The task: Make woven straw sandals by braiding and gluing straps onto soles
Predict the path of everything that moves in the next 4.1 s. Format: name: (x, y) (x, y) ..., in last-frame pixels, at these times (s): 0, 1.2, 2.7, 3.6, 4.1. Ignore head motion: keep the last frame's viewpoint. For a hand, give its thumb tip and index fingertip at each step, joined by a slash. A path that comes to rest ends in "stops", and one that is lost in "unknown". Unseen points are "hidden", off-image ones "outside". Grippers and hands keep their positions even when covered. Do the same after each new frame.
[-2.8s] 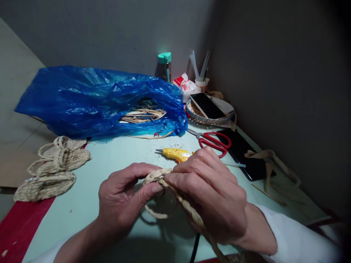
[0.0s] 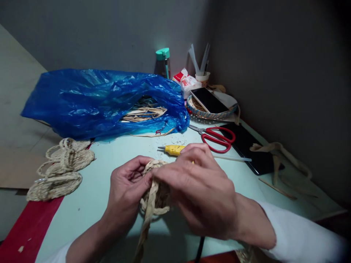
left hand: (162, 174)/(158, 169) (159, 182)/(149, 180) (162, 172)/(160, 169) (161, 177)/(162, 174) (166, 178)/(165, 174)
right hand: (172, 182)/(155, 176) (148, 202)/(150, 172) (152, 194)/(155, 164) (164, 180)/(160, 173) (168, 180)/(159, 175)

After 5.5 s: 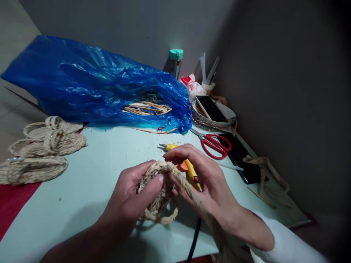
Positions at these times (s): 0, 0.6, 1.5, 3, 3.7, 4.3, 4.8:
woven straw sandal with braided straps: (160, 194) (160, 195) (156, 192) (149, 181) (151, 183) (152, 184) (155, 191)
left hand: (172, 178)/(170, 181) (169, 176)/(171, 188) (168, 171)/(172, 169) (157, 154)/(157, 161) (161, 155)/(163, 165) (154, 152)/(163, 155) (153, 154)/(166, 159)
right hand: (171, 174)/(166, 163) (172, 171)/(168, 173) (167, 163)/(165, 159) (192, 193)/(163, 188) (214, 146)/(206, 159) (195, 155)/(182, 157) (198, 153)/(184, 157)

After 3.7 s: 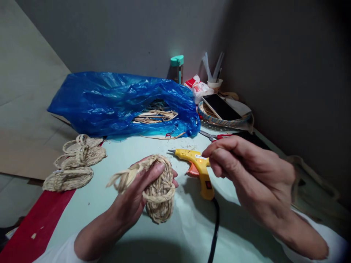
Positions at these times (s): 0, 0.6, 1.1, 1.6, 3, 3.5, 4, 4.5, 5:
woven straw sandal with braided straps: (160, 190) (160, 191) (163, 197) hidden (158, 191) (164, 200) (167, 202) (165, 204) (170, 208)
red-handled scissors: (217, 138) (217, 138) (217, 138) (217, 138) (205, 169) (200, 175) (200, 175) (200, 175) (203, 175)
left hand: (167, 162)/(171, 172) (159, 160)/(169, 162) (160, 162)/(173, 166) unknown
right hand: (217, 151)/(209, 164) (200, 160)/(187, 163) (202, 158)/(188, 163) unknown

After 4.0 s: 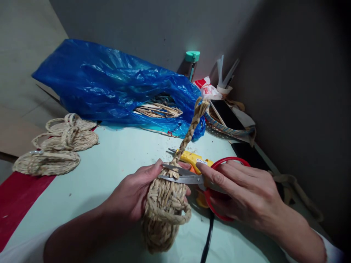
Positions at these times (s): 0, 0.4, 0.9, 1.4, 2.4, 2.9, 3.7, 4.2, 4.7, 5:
woven straw sandal with braided straps: (165, 207) (165, 211) (165, 213) (164, 208) hidden (110, 185) (142, 211) (150, 199) (153, 188) (154, 184)
red-handled scissors: (204, 182) (204, 182) (206, 182) (206, 183) (253, 153) (229, 152) (236, 158) stops
left hand: (165, 159)/(185, 166) (171, 164)/(186, 170) (163, 162)/(186, 168) (160, 160)/(183, 164) unknown
right hand: (209, 183)/(201, 167) (209, 180)/(201, 168) (210, 181)/(204, 169) (212, 179)/(205, 168) (259, 161)/(246, 150) (236, 155)/(229, 152) unknown

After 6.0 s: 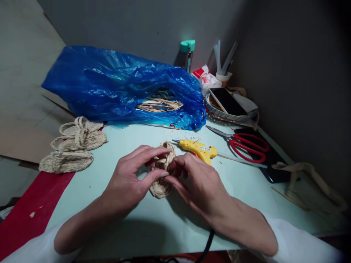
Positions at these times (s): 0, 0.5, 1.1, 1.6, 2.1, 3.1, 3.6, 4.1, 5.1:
woven straw sandal with braided straps: (162, 171) (162, 171) (161, 173) (164, 174) (166, 169) (162, 163) (163, 166) (164, 169) (168, 173)
left hand: (166, 168)/(171, 152) (167, 167)/(171, 159) (164, 165)/(164, 153) (160, 161)/(169, 155) (165, 160)/(159, 155) (159, 159)/(155, 154) (157, 163)/(157, 159) (161, 159)/(159, 159) (167, 161)/(167, 163)
right hand: (167, 174)/(172, 173) (166, 173)/(171, 158) (167, 164)/(166, 159) (172, 163)/(171, 170) (175, 164)/(176, 174) (172, 162)/(164, 154) (167, 170)/(163, 159) (167, 175)/(165, 165) (176, 168)/(175, 171)

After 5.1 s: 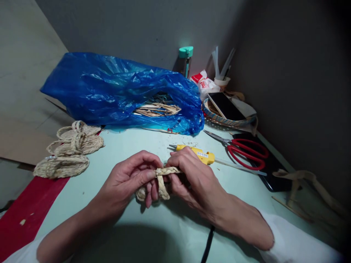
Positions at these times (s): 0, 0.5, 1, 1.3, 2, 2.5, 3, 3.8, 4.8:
woven straw sandal with braided straps: (161, 181) (165, 180) (159, 170) (153, 158) (154, 163) (156, 165) (158, 167) (162, 163) (172, 176)
left hand: (160, 168)/(161, 171) (166, 170)/(159, 172) (150, 162)/(146, 158) (147, 159)/(138, 152) (143, 167)/(135, 163) (144, 169)/(132, 161) (144, 169)/(132, 160) (151, 168)/(139, 160) (174, 194)/(158, 189)
right hand: (170, 176)/(169, 179) (170, 177)/(167, 172) (177, 163)/(167, 153) (182, 155)/(175, 145) (180, 157)/(174, 155) (173, 174)/(168, 155) (176, 170)/(171, 157) (177, 167)/(175, 154) (186, 167)/(196, 165)

